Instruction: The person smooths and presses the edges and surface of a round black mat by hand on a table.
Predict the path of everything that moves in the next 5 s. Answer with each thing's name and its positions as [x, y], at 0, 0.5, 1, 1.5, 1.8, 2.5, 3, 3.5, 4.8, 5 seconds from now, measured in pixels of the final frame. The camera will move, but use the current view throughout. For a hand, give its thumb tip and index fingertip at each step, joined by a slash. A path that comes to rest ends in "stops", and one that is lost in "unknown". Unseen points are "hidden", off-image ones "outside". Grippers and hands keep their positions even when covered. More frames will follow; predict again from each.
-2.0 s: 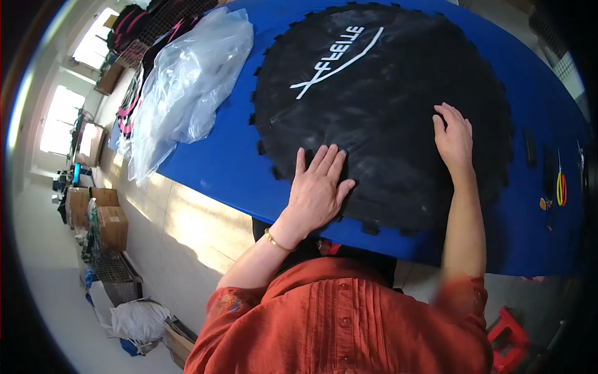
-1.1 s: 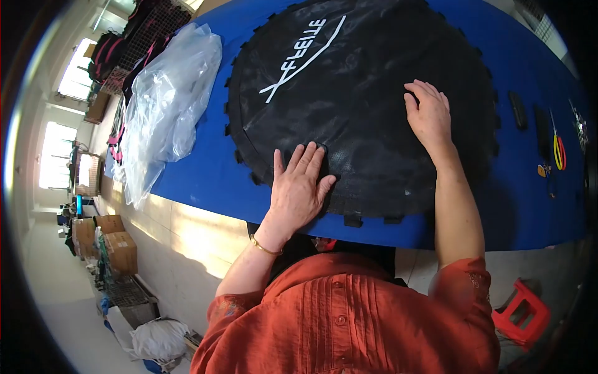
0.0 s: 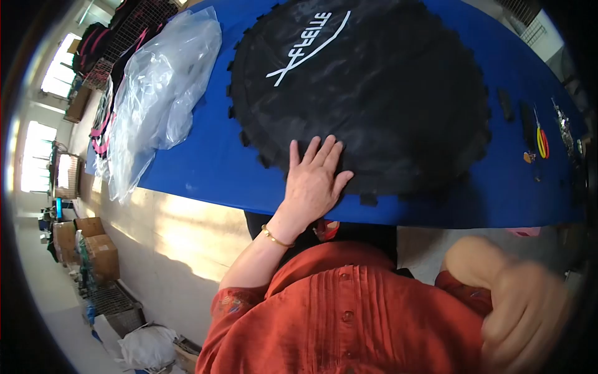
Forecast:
small black wiping pad: [337, 147] [384, 168] [420, 166] [425, 164] [392, 166] [382, 147] [347, 131] [345, 123] [318, 130] [291, 122]
left hand: [348, 173]/[337, 143] [386, 197]/[384, 169] [418, 192]/[418, 167] [423, 192]/[423, 166] [395, 195]/[390, 167] [393, 180]/[381, 147] [361, 159]/[345, 129] [362, 149]/[345, 119] [330, 153]/[316, 127] [305, 138]/[290, 118]
right hand: outside/[439, 354] [464, 112]/[463, 110] [465, 121]/[472, 111] stops

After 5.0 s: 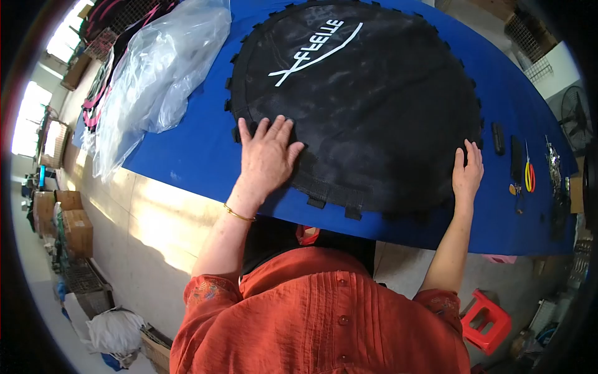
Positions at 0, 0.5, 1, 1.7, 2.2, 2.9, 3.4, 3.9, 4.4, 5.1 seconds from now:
small black wiping pad: [288, 125] [348, 165] [340, 161] [353, 161] [366, 164] [399, 175] [403, 177] [355, 172] [342, 169] [327, 141]
left hand: [299, 144]/[287, 121] [354, 193]/[349, 163] [348, 193]/[340, 161] [362, 199]/[354, 163] [372, 196]/[366, 160] [399, 210]/[400, 173] [386, 197]/[402, 176] [331, 195]/[355, 171] [316, 192]/[341, 169] [303, 165]/[327, 140]

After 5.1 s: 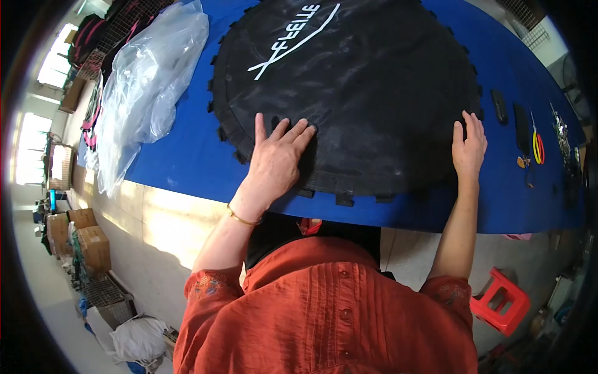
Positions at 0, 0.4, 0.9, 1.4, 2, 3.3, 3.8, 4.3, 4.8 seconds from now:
small black wiping pad: [310, 128] [277, 122] [305, 128] [368, 96] [346, 85] [348, 159] [343, 155] [316, 138] [296, 142]
left hand: [289, 155]/[309, 127] [257, 149]/[276, 119] [283, 155]/[304, 125] [355, 113]/[369, 95] [324, 105]/[346, 84] [327, 185]/[345, 158] [293, 189]/[286, 163] [278, 186]/[268, 155] [279, 187]/[269, 156]
right hand: [457, 121]/[464, 111] [457, 122]/[464, 111] [457, 122]/[464, 111] [458, 122]/[465, 111] [457, 123]/[465, 112] [401, 144]/[400, 131] [352, 166]/[345, 158] [339, 156]/[317, 143] [309, 141]/[299, 134]

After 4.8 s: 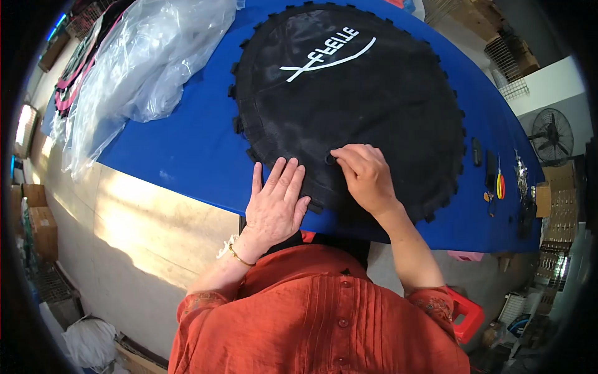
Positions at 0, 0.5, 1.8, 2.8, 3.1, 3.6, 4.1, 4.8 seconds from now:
small black wiping pad: [331, 159] [322, 147] hidden hidden hidden hidden hidden hidden
right hand: [343, 161]/[337, 152] [348, 166]/[325, 146] [301, 147]/[281, 123] [288, 115]/[260, 94] [286, 115]/[260, 92] [307, 159]/[281, 138] [314, 156]/[285, 138] [329, 152]/[303, 131]

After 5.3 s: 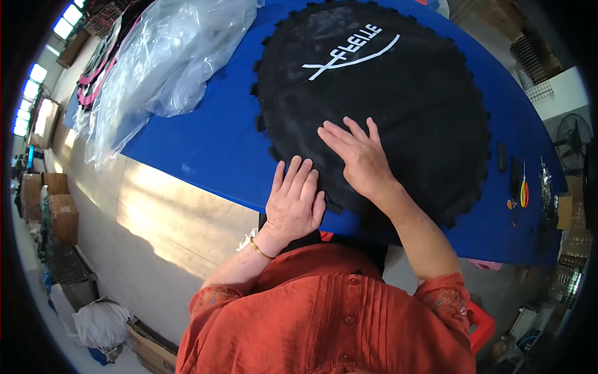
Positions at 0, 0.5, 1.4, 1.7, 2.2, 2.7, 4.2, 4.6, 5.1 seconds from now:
right hand: [350, 152]/[324, 132] [358, 183]/[334, 166] [374, 170]/[349, 150] [361, 154]/[335, 134] [356, 161]/[333, 140] [385, 159]/[365, 135] [408, 110]/[401, 85] [449, 151]/[439, 122] [437, 132]/[426, 104]

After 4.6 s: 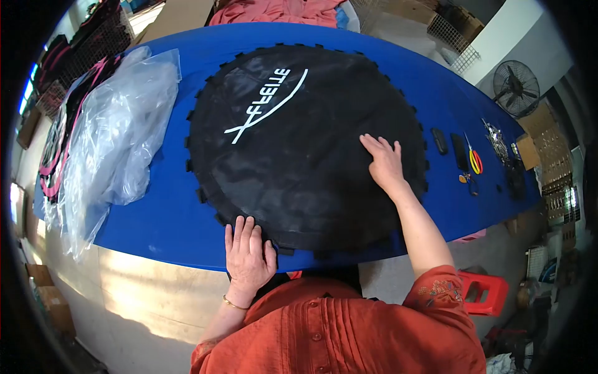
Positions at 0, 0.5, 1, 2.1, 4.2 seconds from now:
right hand: [381, 160]/[363, 137] [364, 148]/[346, 126] [316, 146]/[294, 125] [243, 175]/[219, 159] [332, 173]/[312, 154]

